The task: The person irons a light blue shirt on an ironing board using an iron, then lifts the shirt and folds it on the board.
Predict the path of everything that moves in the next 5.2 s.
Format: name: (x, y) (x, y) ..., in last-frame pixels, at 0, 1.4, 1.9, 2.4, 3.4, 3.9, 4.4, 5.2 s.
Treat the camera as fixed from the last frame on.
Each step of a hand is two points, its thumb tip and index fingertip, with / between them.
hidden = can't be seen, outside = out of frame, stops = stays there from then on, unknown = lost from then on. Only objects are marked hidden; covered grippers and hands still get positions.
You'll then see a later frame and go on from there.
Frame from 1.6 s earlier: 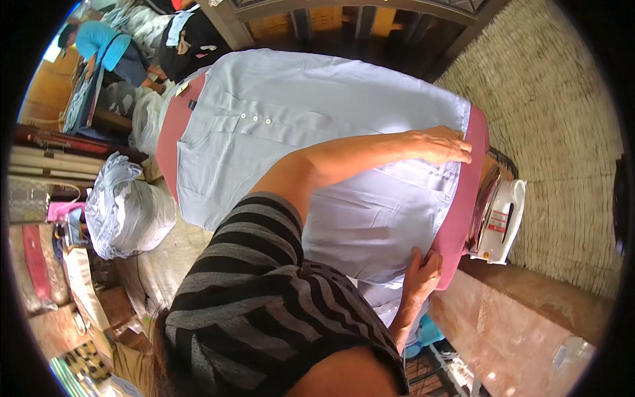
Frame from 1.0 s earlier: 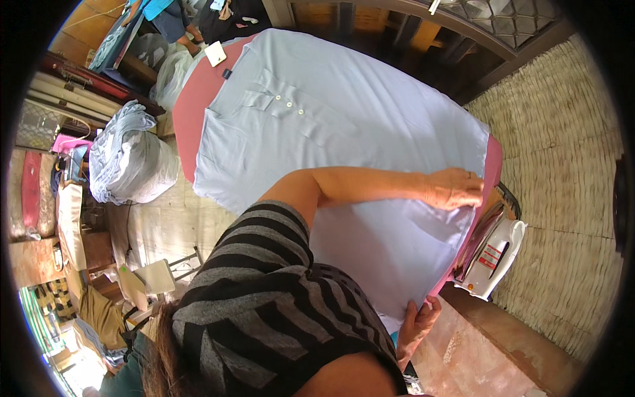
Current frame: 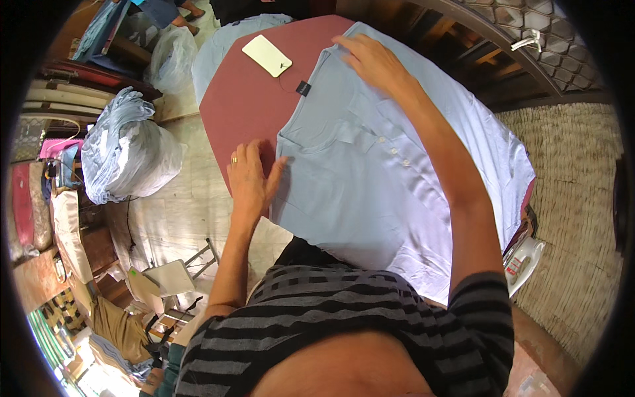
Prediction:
white clothes iron: (522, 263) (522, 263) (522, 263) (522, 263) (514, 266) (516, 270) (453, 199) (412, 133)
left hand: (281, 157)/(266, 148) (280, 196)/(266, 181) (372, 71)/(369, 47) (350, 31)/(342, 26) (430, 193)/(441, 161) (362, 135)/(353, 106) (356, 94)/(340, 90) (349, 95)/(342, 90)
right hand: (344, 52)/(339, 41) (288, 141)/(283, 136) (448, 95)/(454, 83) (508, 128)/(508, 131) (525, 252)/(537, 254) (532, 253)/(530, 256) (453, 180)/(468, 177) (410, 117)/(431, 108)

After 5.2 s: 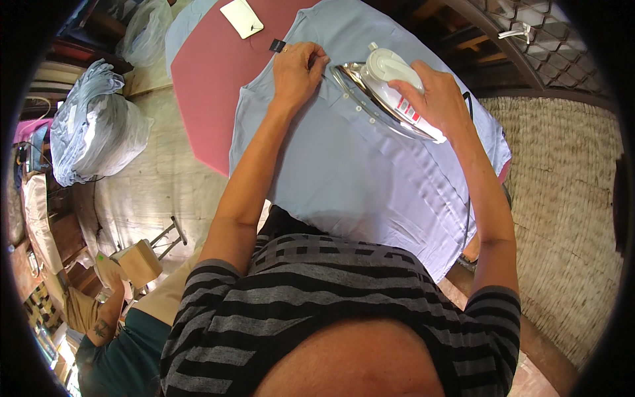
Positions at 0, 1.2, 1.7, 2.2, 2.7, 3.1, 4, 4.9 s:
white clothes iron: (392, 97) (419, 190) (401, 191) (389, 191) (360, 172) (349, 157) (356, 167) (382, 193)
left hand: (326, 61)/(320, 55) (305, 67)/(292, 68) (310, 75)/(300, 75) (312, 77)/(301, 78) (309, 78)/(299, 77) (309, 79)/(299, 80) (308, 76)/(306, 69) (318, 105)/(330, 96)
right hand: (390, 83)/(412, 78) (420, 166)/(430, 173) (404, 177)/(416, 180) (400, 183)/(407, 184) (369, 165)/(381, 172) (358, 155)/(371, 159) (365, 171)/(376, 171) (401, 189)/(399, 191)

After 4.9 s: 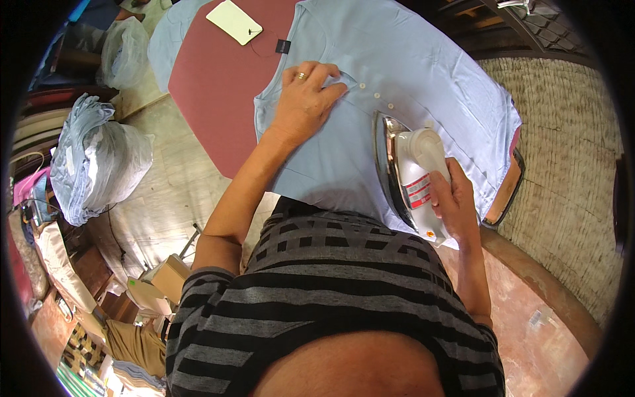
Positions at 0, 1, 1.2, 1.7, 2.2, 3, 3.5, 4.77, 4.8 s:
white clothes iron: (414, 179) (377, 147) (380, 150) (381, 146) (383, 150) (393, 55) (333, 56) (329, 71) (325, 71)
left hand: (334, 97)/(345, 87) (315, 80)/(324, 73) (316, 78)/(323, 72) (316, 76)/(323, 70) (310, 76)/(328, 70) (378, 132)/(379, 119) (385, 139)/(388, 127) (256, 92)/(244, 95) (254, 92)/(242, 95)
right hand: (430, 172)/(427, 172) (387, 147)/(397, 148) (389, 151)/(397, 153) (389, 145)/(398, 151) (394, 147)/(401, 147) (399, 41)/(407, 31) (336, 48)/(340, 33) (324, 65)/(334, 47) (321, 64)/(330, 47)

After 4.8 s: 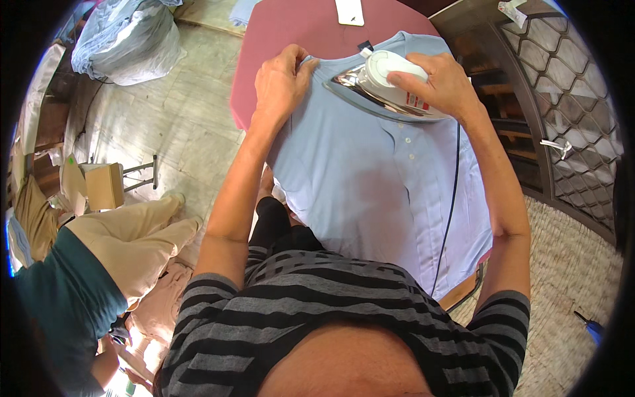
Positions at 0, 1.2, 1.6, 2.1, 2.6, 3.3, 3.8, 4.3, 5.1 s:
white clothes iron: (387, 87) (330, 86) (301, 91) (327, 134) (296, 127) (343, 167) (407, 177) (423, 97) (404, 95)
left hand: (316, 61)/(303, 58) (265, 124)/(255, 136) (264, 126)/(260, 140) (265, 129)/(261, 144) (228, 102)/(233, 111) (315, 80)/(302, 70) (320, 79)/(318, 62) (319, 82)/(302, 69) (313, 72)/(294, 73)
right hand: (392, 78)/(404, 75) (330, 78)/(355, 67) (287, 82)/(317, 71) (321, 121)/(346, 123) (296, 122)/(317, 120) (345, 157)/(359, 164) (433, 156)/(425, 170) (435, 94)/(441, 93) (418, 92)/(422, 88)

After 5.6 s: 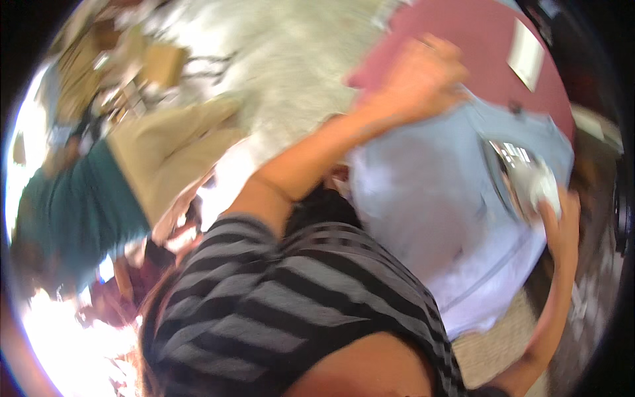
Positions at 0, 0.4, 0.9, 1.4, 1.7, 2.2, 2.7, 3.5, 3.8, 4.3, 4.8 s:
white clothes iron: (526, 184) (527, 181) (522, 176) (511, 164) (509, 160) (500, 134) (488, 104) (527, 181) (515, 166) (514, 172) (542, 212)
left hand: (466, 98)/(453, 79) (470, 100)/(460, 83) (466, 94)/(455, 78) (459, 88)/(444, 77) (460, 87)/(444, 75) (413, 105)/(395, 96) (405, 107)/(391, 97) (420, 245)/(456, 235) (417, 248)/(452, 237) (416, 248)/(448, 240) (474, 196)/(489, 195)
right hand: (539, 202)/(544, 187) (544, 190)/(546, 188) (540, 196)/(544, 177) (518, 185)/(537, 180) (516, 176)/(533, 172) (509, 119)/(521, 122) (490, 82)/(505, 91) (538, 184)/(542, 187) (524, 175)/(529, 167) (517, 175)/(526, 172) (565, 213)/(552, 215)

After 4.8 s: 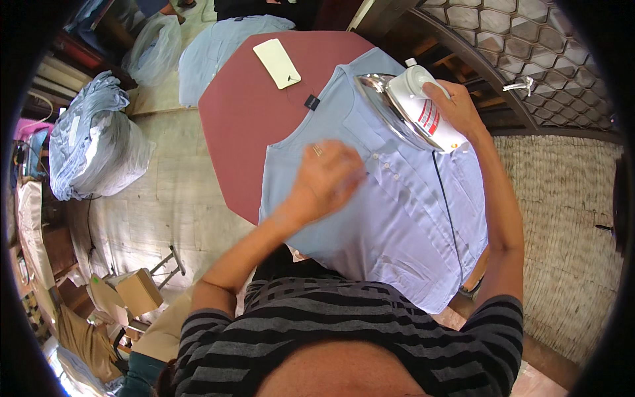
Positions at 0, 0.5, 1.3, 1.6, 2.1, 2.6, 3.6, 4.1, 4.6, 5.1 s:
light blue buttoned shirt: (387, 189) (387, 179) (369, 164) stops
white clothes iron: (412, 111) (484, 162) (417, 94) (420, 99) (382, 65) (374, 67) (378, 80) (379, 84) (370, 84) (369, 81)
left hand: (354, 181)/(358, 169) (377, 59)/(367, 53) (347, 68)/(346, 50) (335, 65)/(336, 55) (318, 61)/(317, 55) (321, 67)/(320, 66) (310, 51)/(310, 44) (313, 173)/(318, 156) (320, 188)/(321, 166) (317, 185)/(319, 168)
right hand: (421, 86)/(422, 98) (484, 128)/(488, 144) (413, 68)/(418, 75) (419, 75)/(424, 83) (384, 43)/(381, 47) (369, 36)/(378, 44) (368, 53)/(379, 58) (368, 62)/(375, 65) (354, 58)/(360, 56) (352, 49)/(362, 54)

